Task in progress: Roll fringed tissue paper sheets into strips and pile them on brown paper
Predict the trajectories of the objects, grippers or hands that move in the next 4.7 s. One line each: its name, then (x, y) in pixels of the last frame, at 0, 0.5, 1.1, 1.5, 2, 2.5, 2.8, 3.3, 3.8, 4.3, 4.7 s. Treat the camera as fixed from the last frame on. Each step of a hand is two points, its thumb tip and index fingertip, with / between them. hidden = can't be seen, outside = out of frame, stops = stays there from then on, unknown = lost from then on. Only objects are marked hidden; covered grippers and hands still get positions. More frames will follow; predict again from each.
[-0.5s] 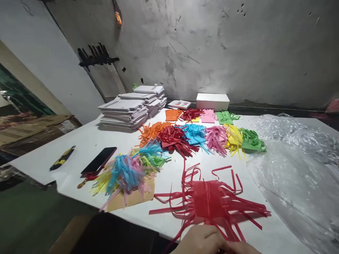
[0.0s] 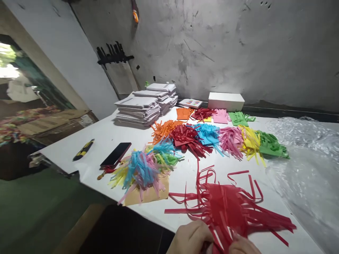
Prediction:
red fringed tissue tassel: (220, 241) (157, 159) (160, 156) stops
red fringed tissue sheet: (225, 205) (223, 204) (232, 218) (228, 217) (233, 215) (234, 215) (232, 215) (234, 216) (232, 213) (233, 212) (231, 213)
left hand: (205, 238)/(213, 246) (149, 155)/(147, 145) (226, 233)/(225, 233) (210, 212)/(212, 220) (213, 206)/(210, 214) (213, 205)/(210, 213) (214, 205)/(210, 213) (214, 205)/(211, 213) (211, 201)/(208, 208) (212, 201)/(209, 208) (228, 223)/(228, 222)

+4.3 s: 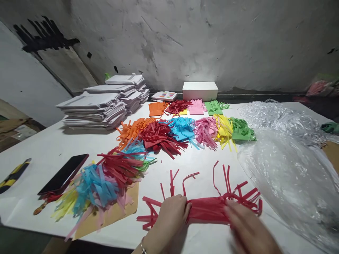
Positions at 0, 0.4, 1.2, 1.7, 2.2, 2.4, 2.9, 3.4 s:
red fringed tissue sheet: (206, 210) (203, 213) (201, 212) (198, 216) (200, 215) (197, 216) (199, 220) (202, 219)
left hand: (187, 202)/(185, 210) (201, 224)/(201, 222) (185, 206)/(190, 211) (196, 218)/(198, 224) (184, 215)/(190, 217) (188, 217)/(194, 220) (195, 219)/(197, 224) (190, 219)/(195, 225)
right hand: (242, 223)/(231, 208) (218, 227)/(206, 218) (217, 213)/(209, 206) (209, 222)/(202, 225) (215, 205)/(214, 211) (210, 214)/(204, 220) (209, 222)/(203, 228) (214, 211)/(210, 218)

